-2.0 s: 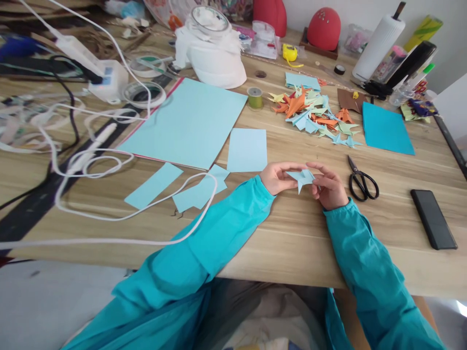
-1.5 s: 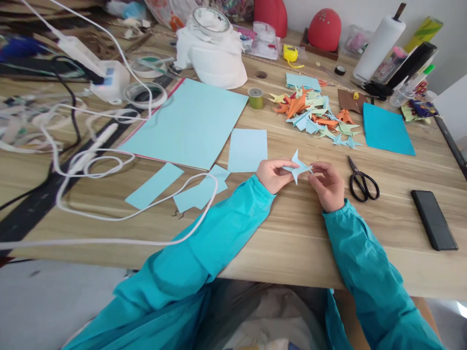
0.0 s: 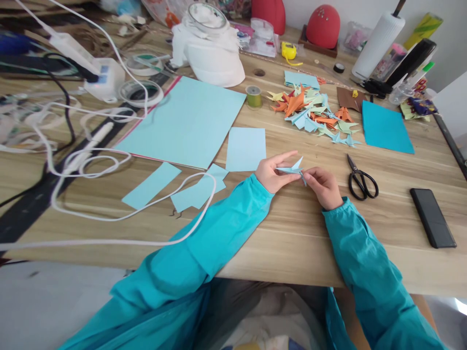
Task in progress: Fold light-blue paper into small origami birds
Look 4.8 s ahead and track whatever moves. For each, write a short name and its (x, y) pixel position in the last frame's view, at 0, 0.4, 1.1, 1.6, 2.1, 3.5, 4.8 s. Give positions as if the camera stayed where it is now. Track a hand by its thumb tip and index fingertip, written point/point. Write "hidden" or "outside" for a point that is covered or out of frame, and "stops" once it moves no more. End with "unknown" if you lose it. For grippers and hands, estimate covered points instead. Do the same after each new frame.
light-blue origami bird: (295, 170) (296, 170) (293, 172) (291, 169) (291, 169) (291, 181) (298, 179)
left hand: (304, 177)/(301, 156) (305, 173)/(300, 170) (304, 173)/(294, 170) (301, 168)/(290, 166) (304, 173)/(294, 169) (305, 173)/(297, 173) (305, 179)/(300, 175)
right hand: (304, 175)/(302, 179) (300, 178)/(300, 181) (294, 185)/(298, 184) (298, 181)/(297, 185) (300, 180)/(299, 188) (292, 187)/(295, 192) (304, 174)/(304, 177)

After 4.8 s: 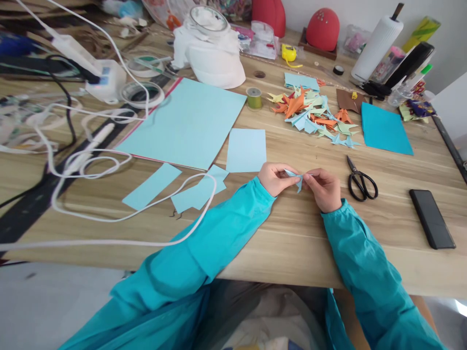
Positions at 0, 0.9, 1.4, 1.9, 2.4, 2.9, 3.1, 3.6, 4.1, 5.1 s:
left hand: (305, 180)/(300, 176) (302, 167)/(297, 180) (299, 163)/(296, 176) (301, 168)/(294, 176) (284, 148)/(290, 176) (307, 177)/(298, 179) (307, 176)/(298, 180) (297, 159)/(295, 181) (308, 176)/(300, 180) (307, 176)/(296, 182)
right hand: (304, 176)/(304, 178) (297, 182)/(301, 184) (299, 180)/(302, 184) (300, 180)/(303, 184) (299, 180)/(303, 184) (302, 179)/(303, 184) (299, 182)/(302, 184) (300, 181)/(302, 186) (309, 172)/(305, 182) (294, 184)/(297, 196)

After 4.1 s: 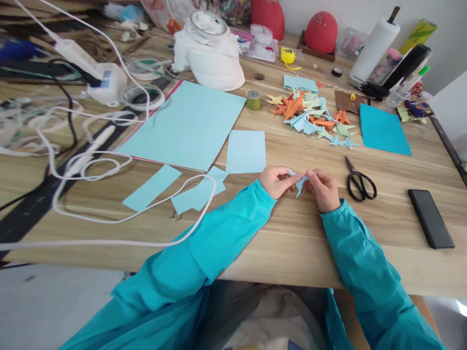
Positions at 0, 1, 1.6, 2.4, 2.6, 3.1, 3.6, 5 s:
light-blue origami bird: (299, 183) (295, 184) (297, 180) (299, 169) (297, 169) (298, 174) stops
left hand: (307, 177)/(299, 180) (306, 177)/(295, 182) (304, 175)/(294, 181) (302, 175)/(297, 165) (303, 176)/(296, 166) (301, 181)/(297, 178) (306, 179)/(300, 179) (304, 177)/(300, 176)
right hand: (308, 172)/(304, 183) (293, 185)/(297, 197) (293, 185)/(298, 196) (308, 174)/(307, 182) (307, 173)/(305, 180) (300, 182)/(300, 177) (301, 178)/(301, 179) (302, 180)/(302, 175)

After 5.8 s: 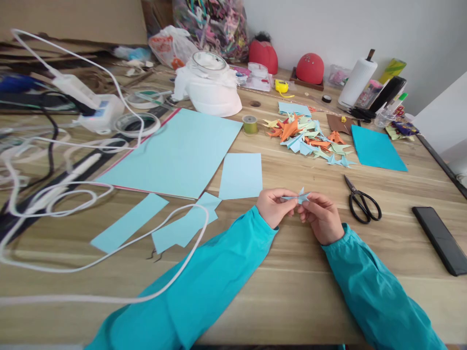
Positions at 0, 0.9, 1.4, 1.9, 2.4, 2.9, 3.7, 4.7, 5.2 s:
left hand: (303, 201)/(300, 199) (307, 203)/(303, 200) (303, 202)/(303, 197) (300, 198)/(302, 194) (295, 196)/(300, 194) (298, 197)/(302, 193) (295, 195)/(299, 192) (303, 201)/(304, 190) (303, 201)/(305, 197)

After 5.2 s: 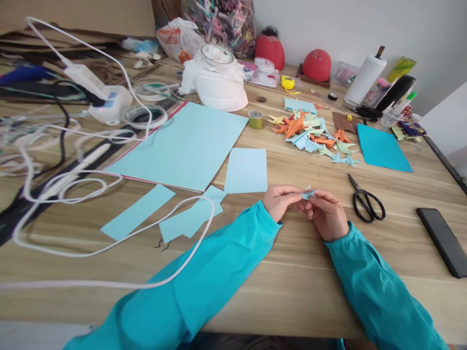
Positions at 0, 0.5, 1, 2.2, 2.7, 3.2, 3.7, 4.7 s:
left hand: (308, 197)/(309, 193) (309, 195)/(307, 197) (312, 194)/(306, 197) (311, 203)/(303, 197) (313, 202)/(299, 182) (307, 189)/(298, 183) (306, 195)/(301, 195) (315, 197)/(303, 201)
right hand: (309, 198)/(308, 193) (309, 202)/(308, 199) (306, 201)/(308, 199) (308, 201)/(312, 201) (311, 200)/(314, 200) (311, 195)/(311, 190) (305, 199)/(305, 200) (304, 201)/(302, 203)

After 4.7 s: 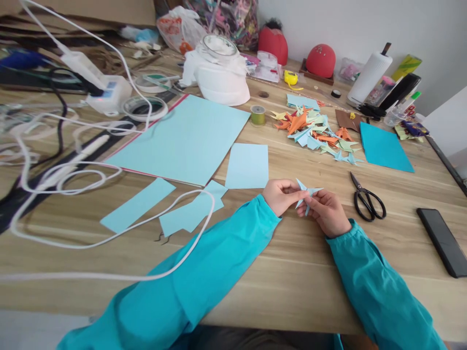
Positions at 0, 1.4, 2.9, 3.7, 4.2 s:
light-blue origami bird: (305, 195) (305, 197) (308, 195) (314, 200) (314, 200)
left hand: (318, 194)/(305, 198) (315, 191)/(299, 202) (305, 187)/(303, 188) (309, 195)/(307, 192) (305, 193)/(306, 193)

